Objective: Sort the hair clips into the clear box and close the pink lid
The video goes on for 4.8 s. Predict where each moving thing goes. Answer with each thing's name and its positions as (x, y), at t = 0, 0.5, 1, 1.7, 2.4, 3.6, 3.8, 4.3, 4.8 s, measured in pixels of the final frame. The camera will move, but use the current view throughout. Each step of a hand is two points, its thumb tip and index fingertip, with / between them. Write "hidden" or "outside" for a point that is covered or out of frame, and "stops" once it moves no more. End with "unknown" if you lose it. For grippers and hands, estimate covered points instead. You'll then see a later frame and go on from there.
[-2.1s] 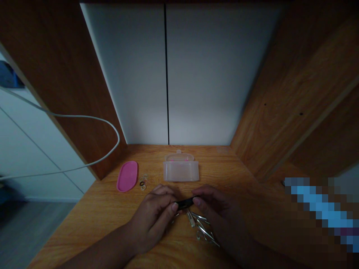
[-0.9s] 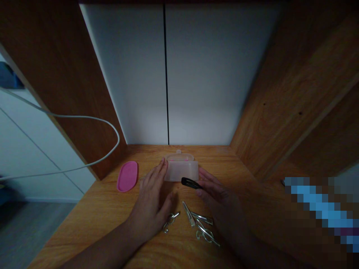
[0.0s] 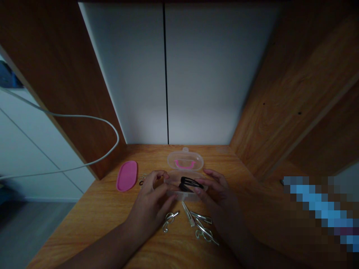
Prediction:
straight metal hair clip: (188, 214) (188, 214) (188, 214) (185, 208) (176, 200) (183, 205) (183, 209) (184, 206) (175, 192)
straight metal hair clip: (202, 218) (202, 218) (202, 218) (202, 218) (202, 218) (190, 204) (191, 211) (197, 210) (196, 203)
left hand: (171, 193)/(177, 191) (170, 190)/(172, 188) (168, 189)/(169, 181) (175, 210)/(184, 210) (172, 203)/(173, 211) (181, 209)/(191, 205) (183, 214)/(194, 210) (181, 209)/(188, 210) (174, 205)/(174, 176)
right hand: (197, 187)/(196, 182) (203, 184)/(199, 176) (193, 215)/(191, 205) (192, 212)/(188, 208) (200, 190)/(195, 195) (198, 206)/(199, 203) (199, 212)/(199, 210) (190, 214)/(189, 209) (193, 204)/(196, 191)

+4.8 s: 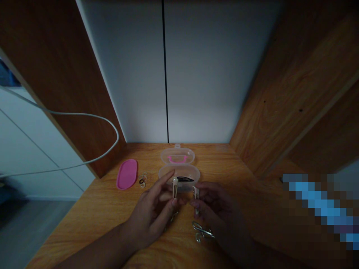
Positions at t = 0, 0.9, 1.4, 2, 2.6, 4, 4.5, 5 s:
straight metal hair clip: (175, 189) (178, 195) (178, 195) (177, 201) (180, 203) (164, 168) (167, 172) (175, 181)
straight metal hair clip: (196, 200) (193, 195) (191, 195) (187, 202) (184, 211) (165, 169) (170, 175) (172, 179)
left hand: (174, 202)/(173, 174) (178, 210)/(181, 183) (178, 209)/(181, 185) (175, 204)/(178, 192) (180, 214)/(184, 188) (158, 174)/(159, 170) (163, 179)/(165, 168) (163, 178)/(161, 165)
right hand: (193, 201)/(196, 189) (187, 211)/(193, 183) (187, 211)/(191, 185) (184, 220)/(187, 190) (183, 227)/(186, 197) (200, 198)/(198, 186) (199, 198)/(196, 187) (198, 197)/(195, 188)

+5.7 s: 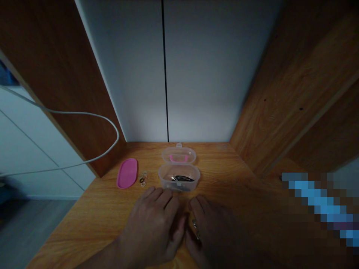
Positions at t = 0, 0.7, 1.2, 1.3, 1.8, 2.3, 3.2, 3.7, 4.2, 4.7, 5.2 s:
metal bow hair clip: (171, 213) (175, 209) (167, 211) (168, 211) (172, 203) (176, 199) (180, 188) (178, 189) (181, 188) (179, 194) (180, 195)
metal bow hair clip: (196, 228) (201, 228) (204, 228) (205, 225) (208, 203) (196, 207) (191, 202) (193, 209) (192, 205) (197, 197) (196, 196)
left hand: (179, 216)/(177, 216) (176, 211)/(174, 214) (169, 214)/(168, 223) (169, 214)/(169, 221) (171, 207)/(174, 207) (167, 204)/(167, 208) (170, 200)/(175, 187) (174, 204)/(182, 199) (181, 209)/(187, 196) (181, 212)/(172, 212) (176, 206)/(169, 206)
right hand: (192, 226)/(191, 220) (189, 224)/(190, 226) (184, 228)/(193, 230) (186, 224)/(189, 221) (203, 205)/(196, 206) (204, 202)/(203, 206) (192, 206)/(190, 191) (202, 202)/(202, 215) (194, 201)/(198, 200) (194, 201)/(194, 184) (196, 196)/(196, 204)

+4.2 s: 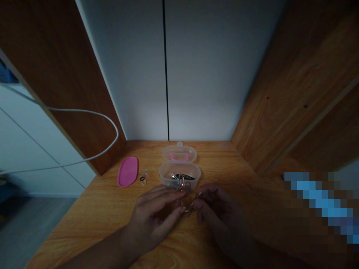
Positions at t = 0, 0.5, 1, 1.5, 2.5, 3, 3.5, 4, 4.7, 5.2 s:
metal bow hair clip: (182, 186) (181, 192) (181, 193) (178, 186) (176, 195) (178, 191) (180, 197) (180, 197) stops
metal bow hair clip: (194, 204) (199, 196) (198, 194) (204, 193) (216, 198) (204, 194) (201, 195) (198, 197) (195, 197) (198, 195)
left hand: (182, 207)/(189, 195) (182, 210)/(173, 210) (177, 205)/(170, 205) (170, 195)/(173, 184) (173, 196)/(179, 198) (175, 201)/(175, 180) (176, 207)/(182, 201) (181, 216)/(189, 198) (180, 213)/(188, 205) (182, 211)/(187, 204)
right hand: (196, 200)/(199, 199) (195, 200)/(196, 182) (198, 195)/(197, 203) (195, 200)/(197, 199) (202, 199)/(190, 180) (199, 200)/(187, 216) (200, 195)/(183, 212) (198, 198)/(197, 221) (193, 201)/(191, 213) (194, 197)/(191, 203)

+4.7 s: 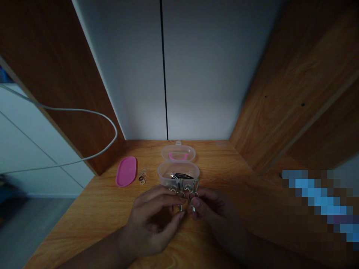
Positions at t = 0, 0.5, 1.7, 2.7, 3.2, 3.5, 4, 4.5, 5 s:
metal bow hair clip: (178, 195) (179, 193) (187, 197) (161, 172) (179, 182) stops
metal bow hair clip: (193, 196) (196, 193) (190, 193) (164, 171) (182, 182) stops
left hand: (178, 212)/(187, 204) (181, 210)/(186, 203) (186, 215)/(184, 190) (162, 177)/(159, 171) (166, 179)/(166, 168) (162, 178)/(164, 172) (169, 201)/(182, 199) (155, 198)/(155, 205) (156, 184)/(156, 168)
right hand: (191, 200)/(190, 212) (193, 196)/(190, 202) (190, 199)/(191, 200) (193, 190)/(189, 185) (193, 190)/(190, 190) (194, 187)/(192, 187) (194, 190)/(195, 181) (204, 195)/(201, 174) (208, 198)/(203, 174)

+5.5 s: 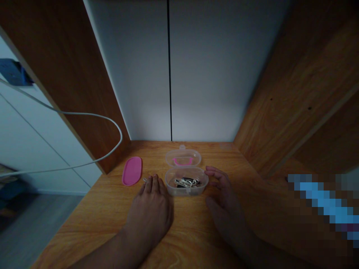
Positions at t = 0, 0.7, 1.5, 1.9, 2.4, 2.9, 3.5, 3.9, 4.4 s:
pink oval lid: (132, 170) (132, 170) (132, 170) (132, 170) (133, 166) (165, 170) (180, 179) (180, 175) (182, 174)
bunch of small hair ties: (148, 182) (142, 185) (156, 200) (166, 210) stops
left hand: (166, 200)/(164, 184) (155, 195)/(154, 194) (174, 206)/(173, 212) (156, 171)/(156, 183) (144, 170)/(142, 161) (166, 181)/(167, 169) (173, 191)/(185, 185) (172, 184)/(182, 178) (174, 186)/(183, 175)
right hand: (211, 199)/(207, 175) (210, 198)/(207, 174) (198, 190)/(195, 179) (199, 189)/(193, 177) (201, 191)/(197, 177) (196, 191)/(192, 177) (196, 192)/(197, 170) (197, 195)/(191, 174) (196, 213)/(183, 189)

